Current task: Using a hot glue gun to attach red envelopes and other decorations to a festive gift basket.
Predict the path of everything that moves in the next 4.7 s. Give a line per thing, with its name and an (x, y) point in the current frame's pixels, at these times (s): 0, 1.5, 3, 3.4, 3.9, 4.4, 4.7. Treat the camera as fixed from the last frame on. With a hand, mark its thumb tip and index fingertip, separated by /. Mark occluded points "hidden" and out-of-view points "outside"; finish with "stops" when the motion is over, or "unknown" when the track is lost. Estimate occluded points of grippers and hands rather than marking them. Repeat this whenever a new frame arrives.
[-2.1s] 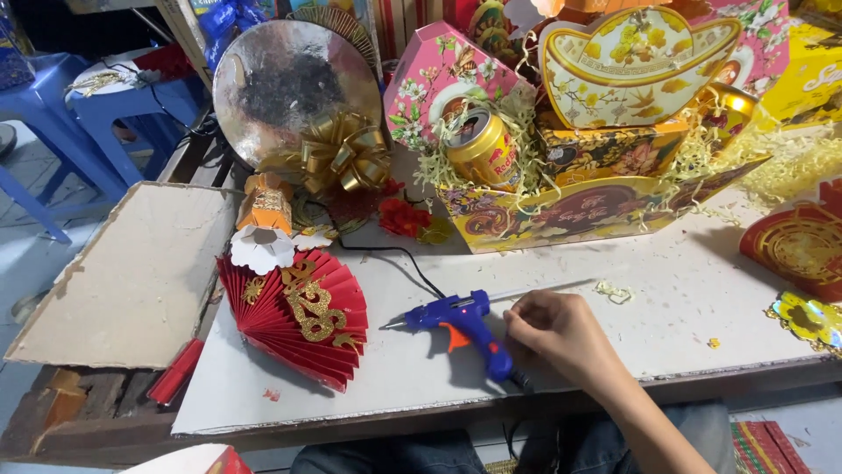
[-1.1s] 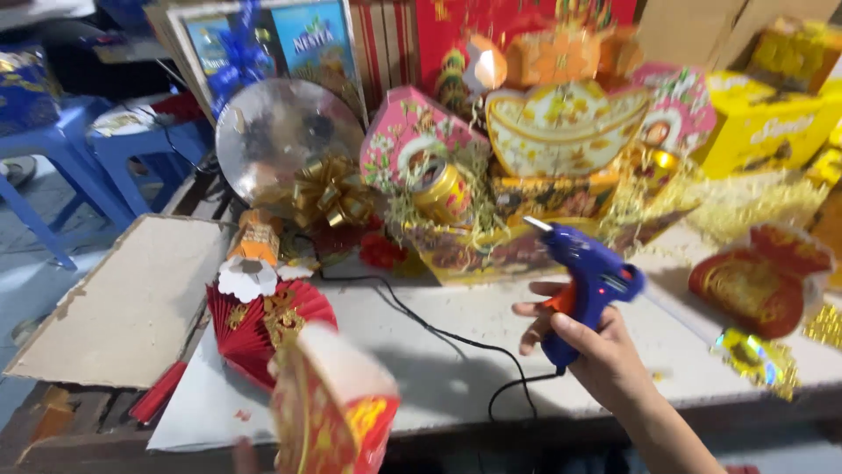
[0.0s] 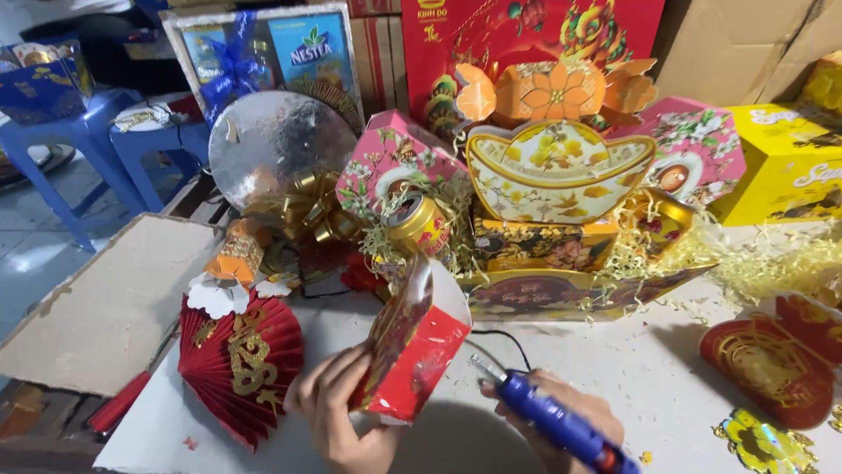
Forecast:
blue hot glue gun: (559, 421) (513, 443) (521, 445) (530, 448) (524, 434) stops
red and gold ingot-shaped box: (413, 342) (428, 355) stops
left hand: (395, 383)/(364, 355) (409, 379)/(383, 355) (417, 382)/(384, 359) (415, 386)/(387, 359) (425, 385)/(388, 361) stops
right hand: (514, 415)/(516, 377) (499, 436)/(502, 415) (483, 443)/(510, 416) (489, 450)/(518, 415) (495, 450)/(496, 424) (488, 439)/(501, 429) (497, 437)/(502, 429)

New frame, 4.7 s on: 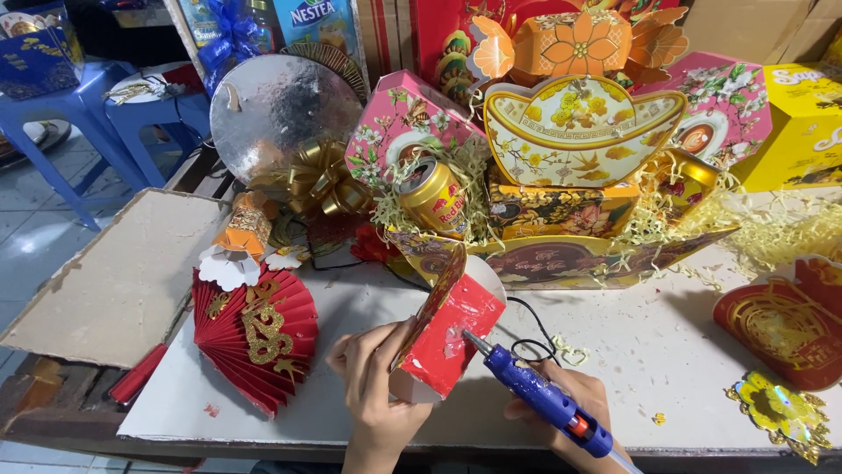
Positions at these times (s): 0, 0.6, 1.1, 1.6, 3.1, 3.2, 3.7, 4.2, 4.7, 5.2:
blue hot glue gun: (543, 396) (540, 394) (536, 388) (540, 380) (533, 380) (533, 380) (526, 393) (567, 381) (538, 399) (538, 388)
red and gold ingot-shaped box: (447, 325) (451, 328) (446, 328) (447, 333) (444, 331) (444, 330) (445, 327) (440, 318) (443, 312) (439, 308)
left hand: (441, 350)/(406, 327) (445, 353)/(407, 326) (449, 363)/(400, 329) (448, 369)/(401, 335) (447, 359)/(400, 334) (446, 360)/(399, 334) (455, 366)/(401, 334) (432, 348)/(392, 325) stops
right hand: (512, 403)/(518, 395) (520, 408)/(519, 370) (495, 397)/(493, 384) (522, 383)/(490, 369) (490, 393)/(493, 407) (490, 392)/(499, 410) (480, 404)/(479, 408) (560, 357)/(511, 384) (502, 423)/(512, 410) (496, 410)/(509, 408)

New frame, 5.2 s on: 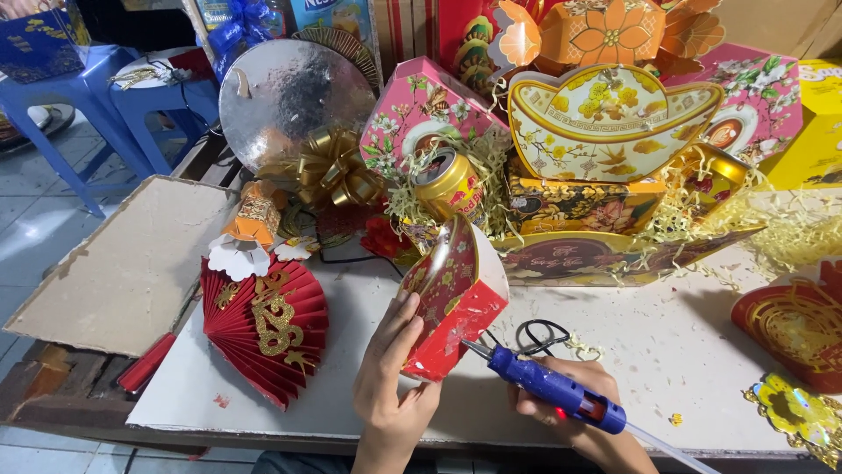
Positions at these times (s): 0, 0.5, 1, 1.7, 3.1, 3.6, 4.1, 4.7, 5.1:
blue hot glue gun: (551, 387) (550, 383) (552, 382) (556, 378) (529, 404) (527, 411) (549, 406) (655, 376) (655, 395)
red and gold ingot-shaped box: (453, 304) (454, 303) (455, 303) (444, 309) (453, 321) (454, 322) (442, 310) (459, 415) (529, 325)
left hand: (449, 347)/(414, 323) (445, 345)/(415, 323) (450, 348)/(419, 324) (454, 348)/(400, 317) (461, 357)/(419, 342) (454, 357)/(417, 344) (447, 351)/(394, 310) (412, 404)/(440, 316) (474, 357)/(476, 315)
right hand: (509, 408)/(521, 406) (511, 401)/(521, 402) (534, 375)/(523, 391) (505, 400)/(506, 385) (497, 413)/(496, 387) (502, 411)/(501, 406) (519, 413)/(512, 410) (606, 410)/(574, 418) (600, 415)/(547, 297)

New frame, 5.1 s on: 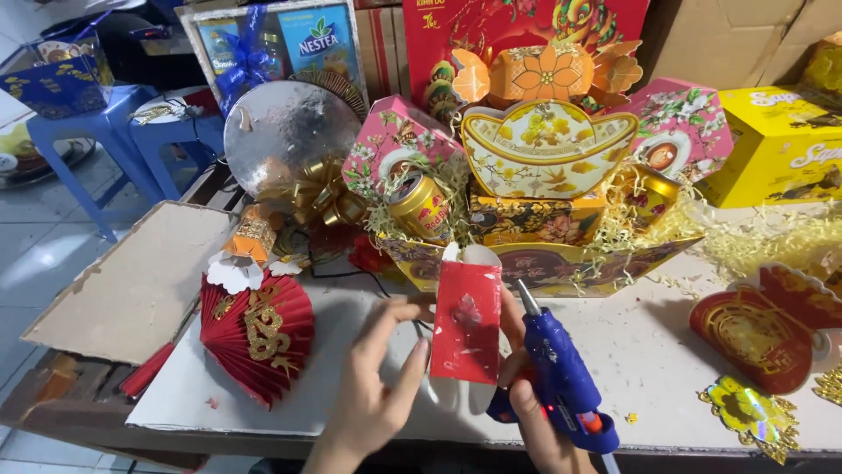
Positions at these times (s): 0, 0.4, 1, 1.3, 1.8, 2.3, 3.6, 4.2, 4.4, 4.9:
blue hot glue gun: (562, 374) (558, 328) (510, 388) (507, 380) (519, 382) (517, 375) (494, 385) stops
red and gold ingot-shaped box: (466, 320) (426, 294) (428, 321) stops
left hand: (421, 348)/(426, 314) (438, 332)/(392, 281) (438, 355)/(394, 324) (431, 346)/(393, 320) (436, 348)/(400, 322) (436, 348)/(406, 328) (436, 350)/(397, 328) stops
right hand: (509, 387)/(485, 297) (506, 344)/(494, 336) (473, 395)/(484, 383) (490, 397)/(487, 388) (513, 369)/(499, 386) (487, 379)/(516, 396) (486, 384)/(486, 376) (482, 392)/(478, 373) stops

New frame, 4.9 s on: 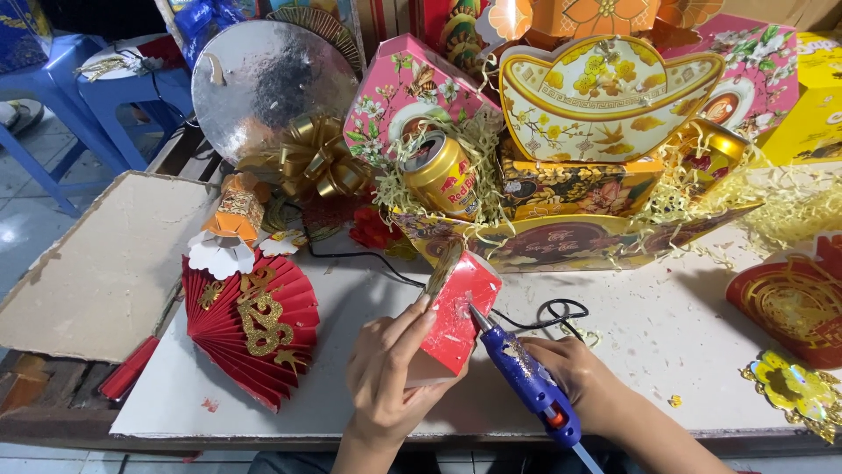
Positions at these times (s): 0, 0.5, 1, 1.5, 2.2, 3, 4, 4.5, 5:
blue hot glue gun: (528, 382) (527, 381) (527, 382) (527, 382) (528, 384) (530, 385) (530, 385) (562, 370) (552, 381)
right hand: (515, 391)/(511, 366) (519, 387)/(518, 373) (518, 388)/(505, 363) (519, 390)/(508, 369) (517, 388)/(510, 371) (516, 391)/(512, 375) (518, 395)/(508, 375) (512, 372)/(539, 387) (523, 406)/(546, 401)

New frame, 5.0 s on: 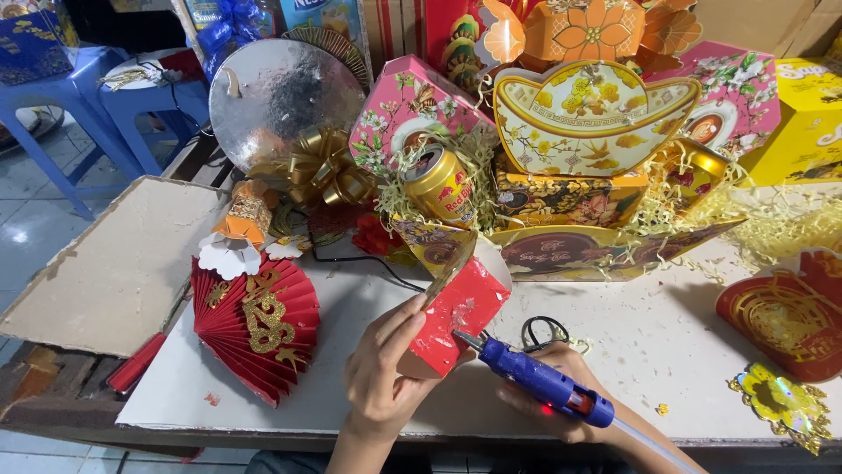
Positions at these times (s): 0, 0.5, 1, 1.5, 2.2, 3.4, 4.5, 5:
blue hot glue gun: (539, 381) (540, 373) (541, 370) (544, 364) (540, 383) (537, 371) (535, 380) (536, 379)
left hand: (469, 352)/(417, 319) (464, 348)/(420, 320) (462, 347)/(422, 320) (461, 353)/(423, 320) (453, 342)/(418, 321) (467, 362)/(422, 327) (457, 339)/(412, 305) (463, 348)/(423, 312)
right hand: (510, 402)/(534, 400) (496, 379)/(518, 393) (496, 372)/(533, 389) (503, 369)/(520, 388) (501, 389)/(508, 391) (503, 375)/(513, 385) (527, 403)/(522, 394) (536, 407)/(522, 396)

